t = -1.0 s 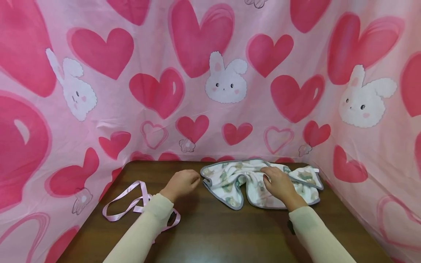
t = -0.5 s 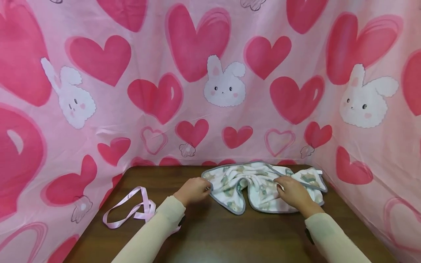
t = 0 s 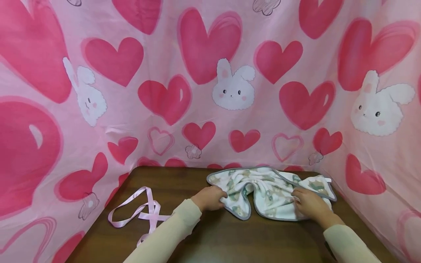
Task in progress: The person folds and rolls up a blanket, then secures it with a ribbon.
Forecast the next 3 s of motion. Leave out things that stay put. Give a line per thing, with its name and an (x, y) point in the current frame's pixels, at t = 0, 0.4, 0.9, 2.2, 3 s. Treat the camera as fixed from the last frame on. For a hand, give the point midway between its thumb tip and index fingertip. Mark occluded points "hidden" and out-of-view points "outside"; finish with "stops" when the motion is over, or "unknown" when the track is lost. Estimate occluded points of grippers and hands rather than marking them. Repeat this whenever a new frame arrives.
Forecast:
white teddy bear blanket with grey trim: (268, 192) (269, 192) (269, 192) (265, 196) (256, 194)
left hand: (224, 204) (234, 214) (242, 216) (200, 206) (178, 211)
right hand: (295, 200) (299, 209) (301, 213) (330, 214) (343, 202)

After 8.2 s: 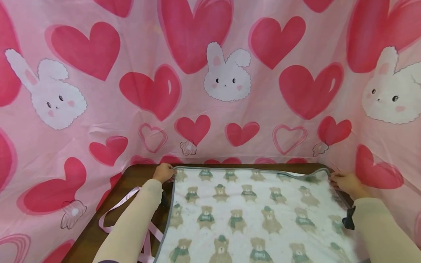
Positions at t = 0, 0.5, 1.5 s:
left hand: (175, 173) (189, 181) (196, 192)

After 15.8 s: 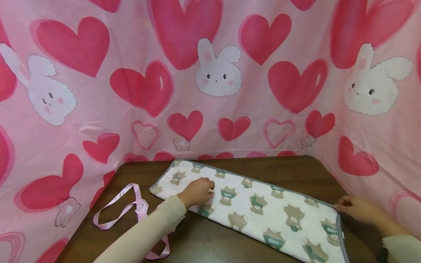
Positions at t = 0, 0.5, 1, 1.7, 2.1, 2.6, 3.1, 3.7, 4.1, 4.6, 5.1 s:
white teddy bear blanket with grey trim: (249, 205) (249, 203) (245, 203) (242, 202) (242, 201) (241, 202) (241, 201) (241, 202) (241, 197) (235, 198) (234, 194)
left hand: (213, 194) (251, 217) (302, 249) outside outside outside outside (320, 246) (300, 227) (272, 216) (263, 215)
right hand: (339, 210) (331, 207) (326, 204) (328, 206) (329, 205) (325, 206) (326, 204) (326, 195) (313, 182) (299, 172) (289, 169)

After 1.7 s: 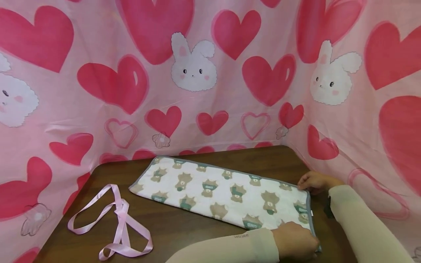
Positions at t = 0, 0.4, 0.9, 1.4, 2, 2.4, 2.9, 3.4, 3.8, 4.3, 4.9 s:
white teddy bear blanket with grey trim: (224, 194) (224, 192) (223, 193) (223, 192) (222, 193) (221, 188) (216, 189) (215, 186) (215, 179) (213, 185) (201, 184)
left hand: (314, 257) (312, 256) (313, 253) (312, 243) (291, 225) (274, 210) (249, 202) (241, 203) (226, 194) (203, 189) (180, 186)
right hand: (301, 190) (301, 189) (298, 190) (299, 189) (298, 180) (286, 169) (274, 161) (265, 158) (250, 150) (230, 147) (210, 143)

